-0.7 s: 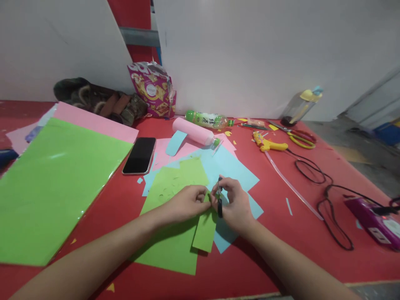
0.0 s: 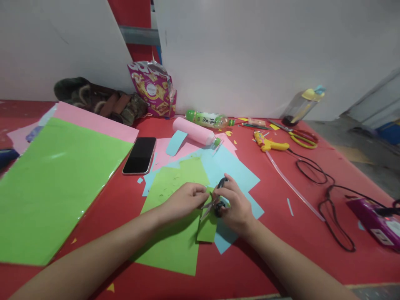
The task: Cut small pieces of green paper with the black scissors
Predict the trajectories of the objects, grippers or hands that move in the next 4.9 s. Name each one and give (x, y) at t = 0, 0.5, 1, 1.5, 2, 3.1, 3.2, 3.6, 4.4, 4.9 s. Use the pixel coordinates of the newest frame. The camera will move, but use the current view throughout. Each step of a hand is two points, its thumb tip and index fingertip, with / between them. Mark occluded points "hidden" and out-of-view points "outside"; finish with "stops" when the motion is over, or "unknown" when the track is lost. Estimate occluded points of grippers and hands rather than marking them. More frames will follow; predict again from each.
black scissors: (216, 203) (214, 201) (216, 202) (224, 196) (225, 186) (235, 178) (232, 181) (213, 201) stops
green paper strip: (208, 221) (208, 222) (204, 221) (197, 220) (205, 207) (207, 173) (207, 161) (208, 158) (215, 174) (216, 173)
left hand: (211, 195)/(203, 204) (211, 195)/(207, 207) (209, 195)/(201, 205) (202, 198)/(194, 207) (204, 190)/(195, 200) (197, 178)/(200, 191) (194, 171)/(198, 184) (192, 168)/(196, 179) (200, 184)/(200, 202) (199, 183)/(199, 202)
right hand: (222, 203)/(211, 195) (224, 205)/(211, 195) (220, 203)/(210, 196) (212, 198)/(221, 183) (211, 196)/(222, 179) (224, 179)/(233, 171) (220, 182)/(229, 174) (203, 208)/(210, 198) (202, 209)/(208, 199) (200, 208)/(211, 199)

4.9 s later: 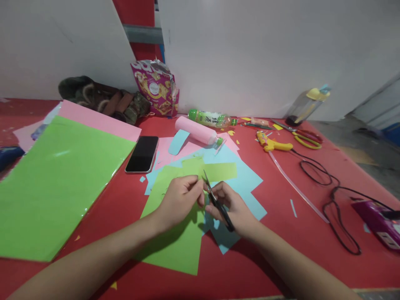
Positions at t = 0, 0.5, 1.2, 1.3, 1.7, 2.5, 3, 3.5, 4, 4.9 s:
black scissors: (214, 200) (214, 198) (213, 199) (213, 199) (210, 205) (218, 196) (221, 197) (227, 188) (224, 191) (216, 195)
green paper strip: (219, 172) (220, 173) (219, 178) (212, 179) (202, 181) hidden hidden hidden hidden hidden
small green paper piece: hidden hidden hidden hidden hidden (197, 199) (206, 207) (210, 198) (210, 205) (200, 179)
left hand: (202, 183)/(202, 202) (203, 180)/(205, 194) (197, 183)/(197, 196) (196, 184)/(194, 197) (189, 191)/(179, 202) (191, 198)/(184, 209) (198, 215)/(197, 228) (205, 201)/(207, 209) (205, 205)/(201, 213) (199, 175)/(194, 187)
right hand: (203, 208)/(214, 199) (203, 208)/(213, 199) (203, 211)/(214, 199) (203, 213)/(214, 203) (201, 220)/(210, 205) (207, 207)/(214, 193) (203, 214)/(214, 191) (212, 195)/(223, 181) (208, 200)/(219, 184) (215, 204)/(209, 187)

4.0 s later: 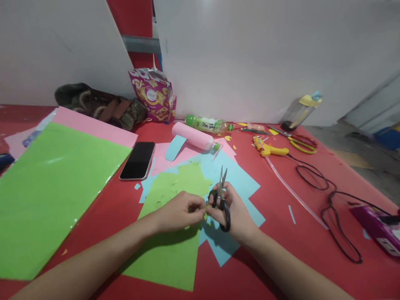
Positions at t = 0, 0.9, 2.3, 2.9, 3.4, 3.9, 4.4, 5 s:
black scissors: (220, 198) (212, 203) (206, 208) (208, 208) (207, 207) (207, 206) stops
small green paper piece: (206, 212) (196, 186) (197, 190) (199, 191) (198, 187) stops
left hand: (201, 213)/(197, 222) (195, 182)/(189, 194) (192, 188)/(185, 201) (194, 188)/(189, 203) stops
right hand: (204, 208)/(216, 191) (211, 213)/(205, 194) (211, 219)/(202, 207) (218, 222)/(203, 204) (216, 221)/(201, 206) (212, 215)/(201, 204) (210, 214)/(202, 205) (207, 213)/(201, 205)

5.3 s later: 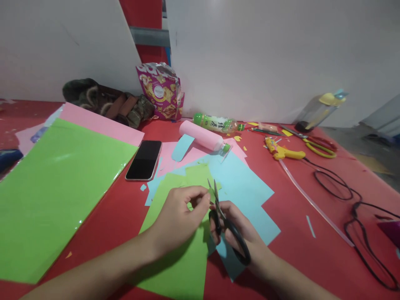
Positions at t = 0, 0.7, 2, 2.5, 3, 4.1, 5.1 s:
black scissors: (221, 217) (221, 217) (219, 220) (217, 221) (214, 217) (229, 214) (235, 209)
small green paper piece: (212, 197) (212, 198) (209, 197) (206, 199) (198, 202) (213, 228) (216, 207)
left hand: (208, 196)/(201, 214) (208, 196)/(200, 214) (205, 197)/(195, 213) (202, 199)/(197, 213) (197, 197)/(189, 210) (204, 230)/(201, 238) (212, 206)/(208, 217)
right hand: (222, 230)/(213, 216) (226, 230)/(215, 217) (224, 236)/(214, 220) (221, 238)/(212, 221) (207, 225)/(211, 214) (214, 228)/(224, 205) (224, 217)/(229, 199)

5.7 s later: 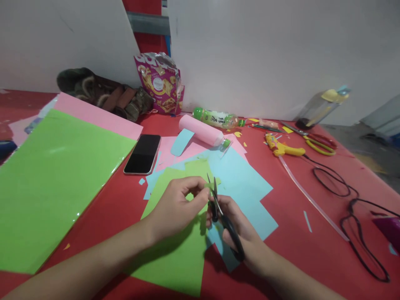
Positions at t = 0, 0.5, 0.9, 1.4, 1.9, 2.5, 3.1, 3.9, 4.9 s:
left hand: (207, 191)/(204, 205) (211, 191)/(206, 208) (211, 192)/(206, 209) (211, 192)/(207, 209) (210, 191)/(207, 208) (208, 191)/(205, 209) (209, 196)/(207, 213) stops
right hand: (227, 232)/(212, 204) (229, 229)/(212, 205) (229, 228)/(211, 207) (231, 227)/(212, 209) (229, 229)/(212, 212) (225, 225)/(216, 207) (223, 228)/(217, 216) stops

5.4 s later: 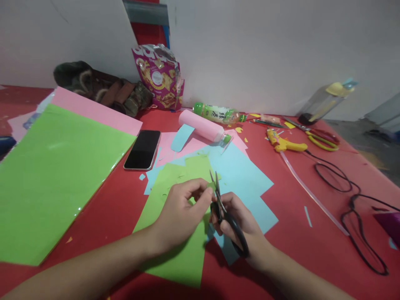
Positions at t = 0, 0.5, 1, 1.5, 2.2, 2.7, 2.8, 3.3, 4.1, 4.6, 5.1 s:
black scissors: (221, 208) (221, 207) (221, 208) (218, 211) (216, 214) (213, 215) (213, 215) (212, 218) (222, 205) (225, 210) (238, 196)
small green paper piece: (213, 187) (213, 186) (212, 188) (208, 190) (204, 193) (200, 194) (199, 194) (195, 196) (200, 201) (208, 222) (217, 205)
left hand: (211, 190)/(209, 208) (211, 189)/(209, 205) (209, 188)/(200, 203) (203, 190)/(198, 202) (199, 194)/(189, 203) (197, 195)/(189, 206) (197, 195)/(189, 206) (192, 197)/(185, 206) (192, 202)/(182, 210) (196, 225)/(193, 230) (212, 212)/(212, 218)
right hand: (223, 221)/(216, 211) (223, 223)/(218, 211) (222, 224)/(216, 211) (220, 228)/(215, 214) (215, 230)/(212, 214) (212, 233)/(210, 215) (210, 235)/(210, 217) (204, 233)/(209, 216) (228, 216)/(215, 200) (207, 226)/(219, 204) (219, 205)/(231, 189)

